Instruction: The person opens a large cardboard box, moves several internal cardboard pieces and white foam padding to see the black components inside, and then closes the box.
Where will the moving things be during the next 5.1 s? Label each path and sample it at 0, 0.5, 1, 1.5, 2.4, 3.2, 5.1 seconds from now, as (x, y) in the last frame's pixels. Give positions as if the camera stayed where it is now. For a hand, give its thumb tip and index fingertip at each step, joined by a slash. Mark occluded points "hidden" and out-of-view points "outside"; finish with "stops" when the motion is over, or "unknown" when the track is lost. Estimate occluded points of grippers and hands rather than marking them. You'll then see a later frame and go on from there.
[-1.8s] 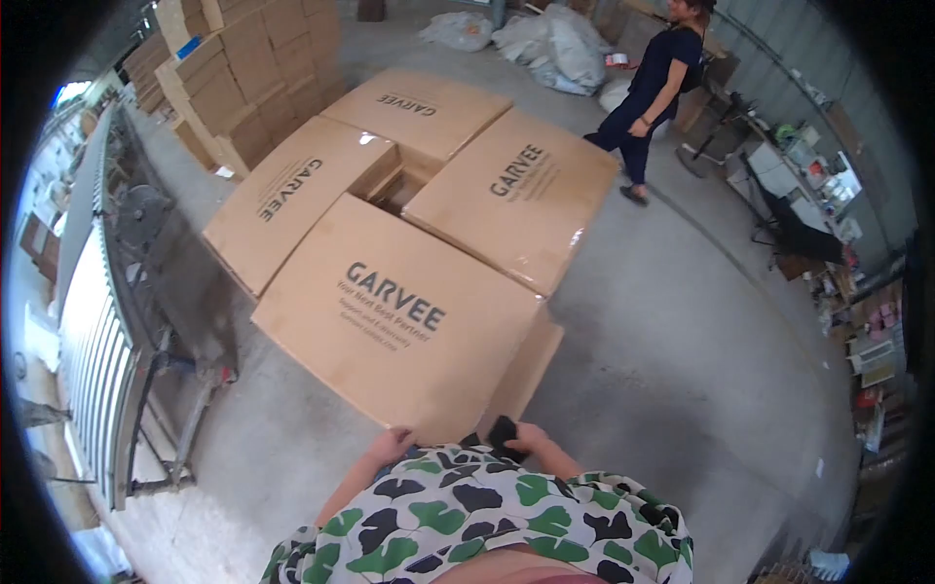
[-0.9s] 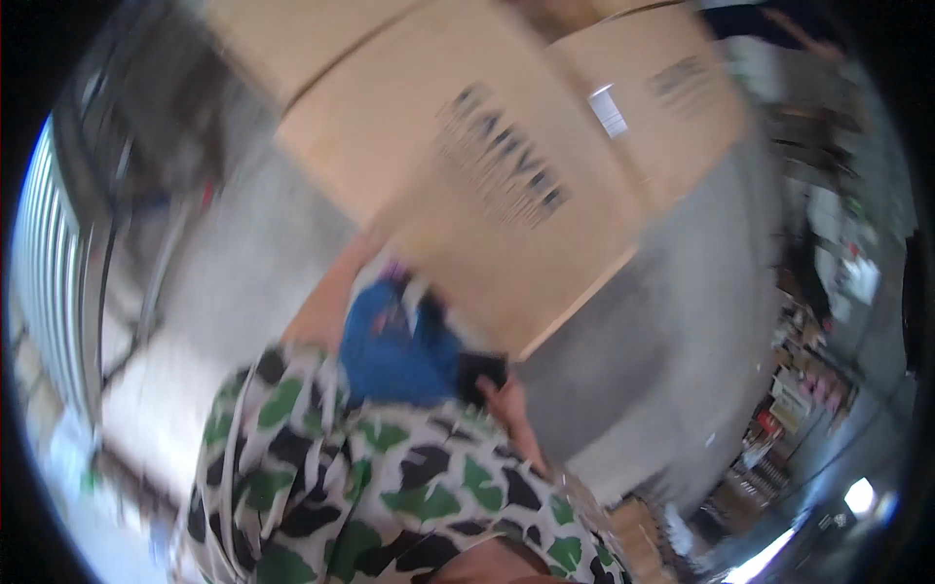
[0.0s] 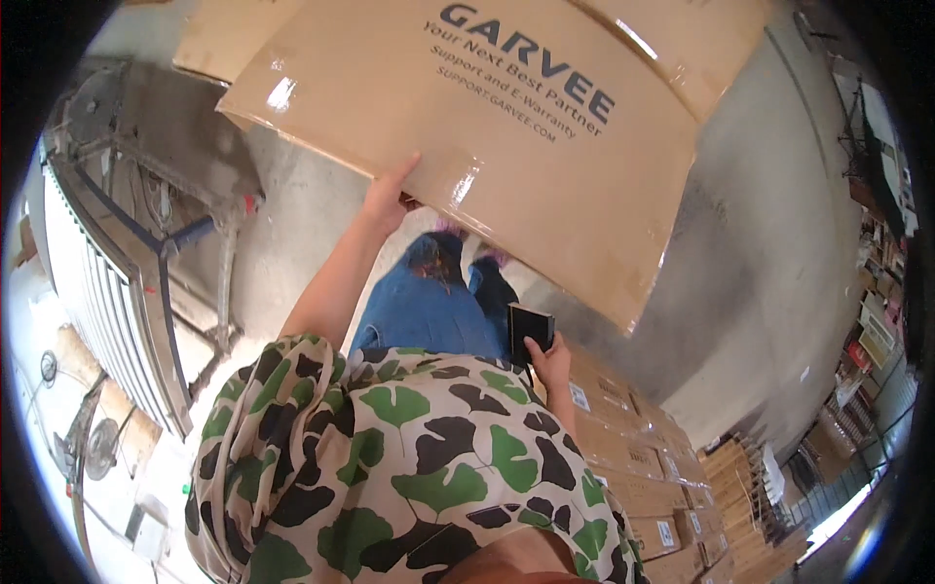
large GARVEE cardboard box: (489, 131) (533, 91) (560, 61) (571, 76) (543, 47) (563, 58) (559, 88)
white foam sheet: hidden (512, 109) (512, 109) (512, 109) (503, 101) (507, 108) (636, 13)
small black square panel: (530, 334) (586, 272) (622, 235) (592, 246) (613, 257) (637, 282) hidden
left hand: (415, 151)/(418, 154) outside unknown
right hand: (528, 339)/(544, 334) (570, 265)/(589, 260) (575, 232)/(575, 229) (549, 244)/(572, 241) (574, 247)/(586, 239) (624, 275)/(619, 266) (561, 286)/(571, 286)

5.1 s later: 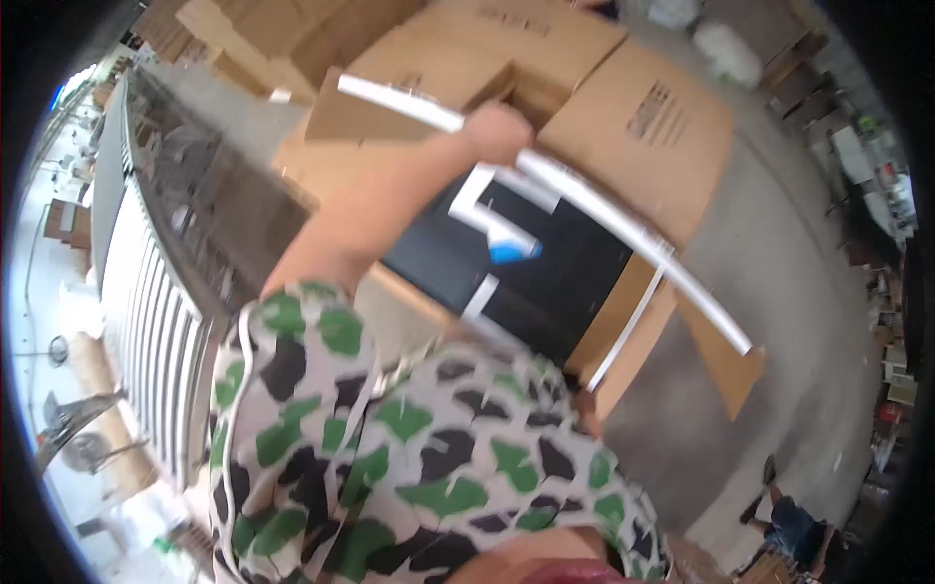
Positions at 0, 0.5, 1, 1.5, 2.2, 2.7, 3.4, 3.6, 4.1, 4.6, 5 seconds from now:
large GARVEE cardboard box: (519, 248) (479, 248) (474, 232) (465, 228) (477, 217) (529, 261) (531, 277) (540, 279) (551, 264) (553, 271) (542, 263)
white foam sheet: (562, 182) (510, 198) (501, 186) (488, 191) (535, 168) (505, 124) (506, 100) (512, 108) (524, 138) (539, 133) (515, 109)
small black square panel: hidden (534, 400) (700, 147) (650, 167) (519, 327) (464, 284) stops
long narrow cardboard box: (614, 314) (614, 314) (614, 314) (614, 314) (614, 314) (614, 314) (614, 314) (614, 314) (614, 314) (614, 314) (624, 288)
left hand: (510, 202)/(501, 176) (478, 197)/(469, 172) (490, 196)/(483, 172) (474, 199)/(472, 172) (510, 154)/(510, 133) (497, 117)/(488, 98) (471, 98)/(464, 77) (486, 106)/(478, 87) (483, 123)/(479, 101) (497, 110)/(496, 87) (488, 100)/(484, 82)
right hand: (554, 418)/(563, 418) (531, 403)/(545, 398) (699, 149)/(716, 160) (650, 168)/(666, 167) (519, 329)/(534, 329) (456, 286)/(465, 295) (545, 392)/(545, 400) (546, 398)/(548, 412) (552, 397)/(546, 406) (541, 345)/(567, 360) (546, 359)/(583, 352)

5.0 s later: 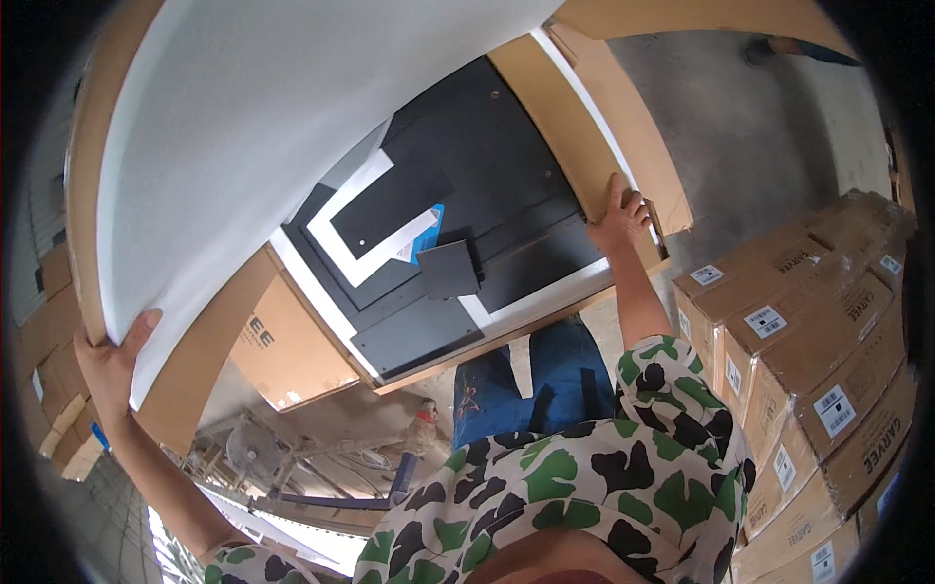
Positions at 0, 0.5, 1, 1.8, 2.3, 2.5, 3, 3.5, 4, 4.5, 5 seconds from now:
large GARVEE cardboard box: (446, 219) (403, 263) (401, 315) (398, 308) (453, 257) (471, 239) (481, 218) (471, 215) (466, 215) (468, 218) (460, 213)
white foam sheet: (248, 117) (232, 169) (229, 240) (224, 271) (242, 186) (250, 148) (240, 109) (234, 110) (225, 117) (223, 132) (221, 139)
small black square panel: (449, 270) (449, 270) (449, 270) (446, 268) (482, 283) (616, 247) (606, 207) (601, 210) (591, 207) (598, 212) (595, 221)
long narrow cardboard box: (570, 131) (601, 204) (532, 221) (513, 204) stops
left hand: (147, 314)/(129, 304) (148, 296)/(128, 290) (160, 303)/(135, 284) (170, 301)/(145, 294) (156, 305)/(133, 297) (157, 310)/(134, 301) (141, 324)/(118, 303) (121, 329)/(101, 310) (123, 341)/(93, 316) (118, 334)/(94, 316) (117, 332)/(94, 314)
right hand: (594, 226)/(618, 177) (629, 292)/(659, 243) (565, 309)/(586, 267) (461, 290)/(435, 248) (496, 309)/(500, 256) (623, 270)/(613, 220) (617, 207)/(620, 197) (608, 209)/(616, 196) (605, 207)/(605, 209) (601, 214)/(614, 207) (583, 172)/(597, 175)

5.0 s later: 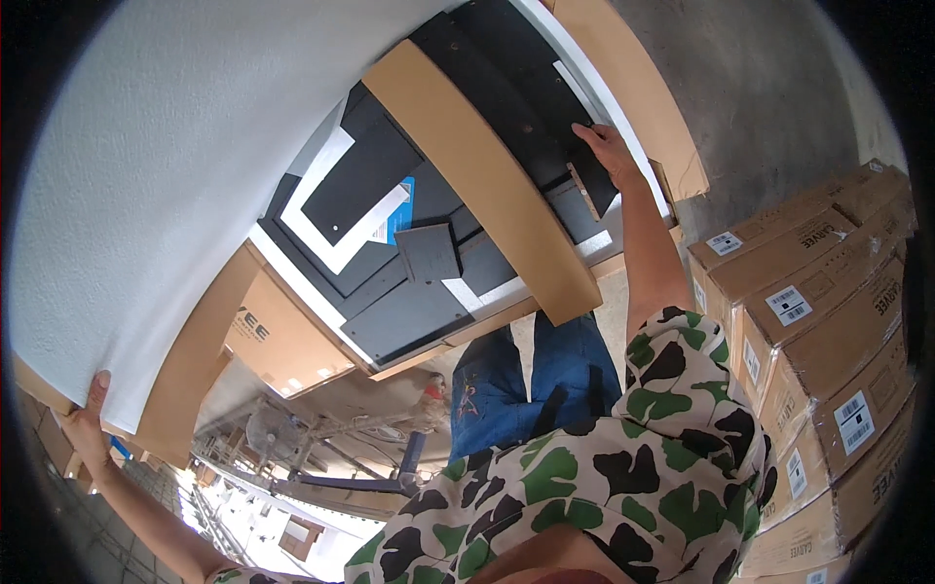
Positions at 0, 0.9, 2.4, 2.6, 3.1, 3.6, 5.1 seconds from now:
large GARVEE cardboard box: (431, 190) (436, 197) (429, 206) (428, 211) (378, 237) (381, 220) (298, 438)
white foam sheet: (161, 161) (162, 161) (153, 195) (145, 191) (143, 209) (154, 195) (190, 463)
small black square panel: (593, 187) (608, 171) (601, 173) (601, 173) hidden hidden hidden
small black square panel: (427, 253) (427, 253) (427, 253) (427, 253) (427, 253) (427, 253) (462, 312)
long narrow cardboard box: (489, 172) (489, 172) (489, 172) (487, 173) (534, 166) (555, 93) (369, 468)
left hand: (98, 378)/(77, 364) (87, 364)/(63, 349) (86, 351)/(66, 342) (89, 343)/(70, 329) (93, 339)/(83, 334) (97, 350)/(86, 342) (180, 429)/(169, 379)
right hand: (575, 131)/(593, 133) (630, 162)/(629, 144) (542, 189)/(573, 157) (490, 220)/(513, 165) (562, 200)/(590, 139) (567, 130)/(576, 82) (458, 325)/(480, 276)

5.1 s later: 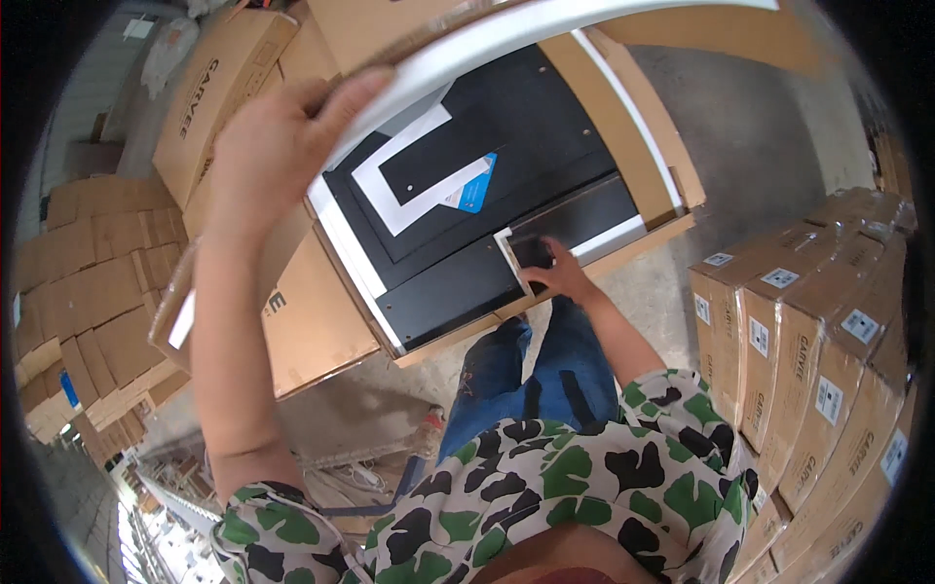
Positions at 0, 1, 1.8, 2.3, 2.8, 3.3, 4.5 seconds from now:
large GARVEE cardboard box: (482, 182) (467, 179) (518, 175) (510, 162) (517, 165) (493, 192) (470, 267)
white foam sheet: (402, 88) (504, 290) (516, 193) (522, 180) (535, 179) (502, 196) (496, 269)
small black square panel: (527, 261) (644, 270) (403, 141) (325, 141) (349, 138) (388, 158) (463, 191)
left hand: (381, 87)/(329, 104) (459, 263)/(450, 240) (381, 186)/(373, 147) (341, 173)/(337, 155) (354, 185)/(347, 162) (380, 203)/(369, 170) (430, 225)/(406, 203)
right hand: (523, 273)/(538, 241) (617, 322)/(677, 239) (602, 257)/(602, 268) (589, 272)/(586, 265) (585, 273)/(594, 275) (583, 262)/(583, 261) (536, 305)/(531, 288)

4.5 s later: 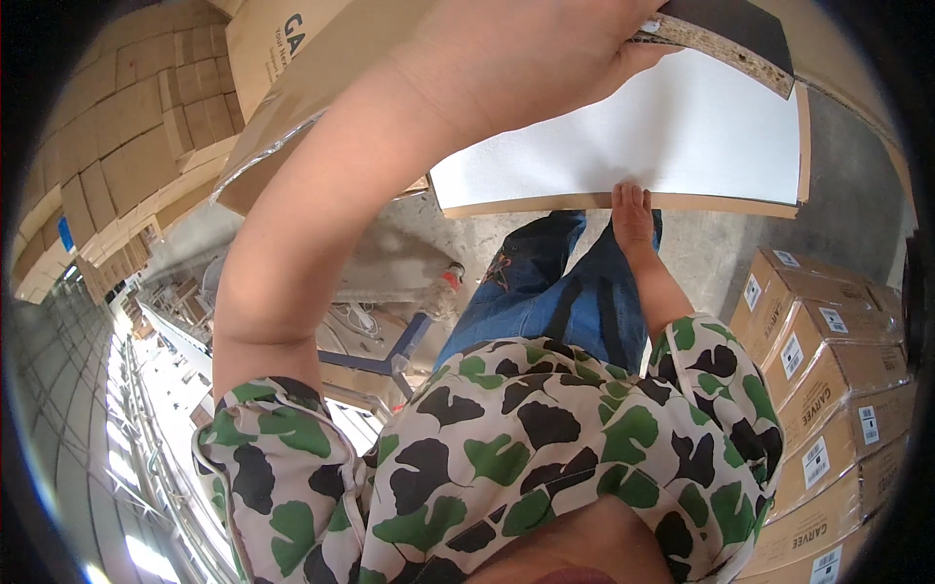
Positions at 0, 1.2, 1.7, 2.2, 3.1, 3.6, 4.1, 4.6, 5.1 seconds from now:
large GARVEE cardboard box: (584, 131) (649, 178) (659, 177) (562, 40) (604, 62) (597, 30) stops
small black square panel: (723, 36) (727, 46) (741, 39) (701, 76) (641, 181) (677, 140) (504, 160) (511, 147) (464, 159)
left hand: (647, 45)/(627, 2) (623, 37)/(617, 4) (657, 34)/outside (684, 136)/(653, 62) (622, 234)/(603, 215) (538, 333)/(527, 325) (472, 380)/(468, 374) (435, 357)/(430, 350) (386, 329)/(388, 328)
right hand: (617, 204)/(619, 184) (544, 201)/(544, 187) (534, 190)/(530, 180) (573, 161)/(585, 126) (655, 185)/(650, 197) (675, 123)/(695, 124) (505, 162)/(514, 146) (526, 162)/(542, 159) (475, 160)/(490, 151)

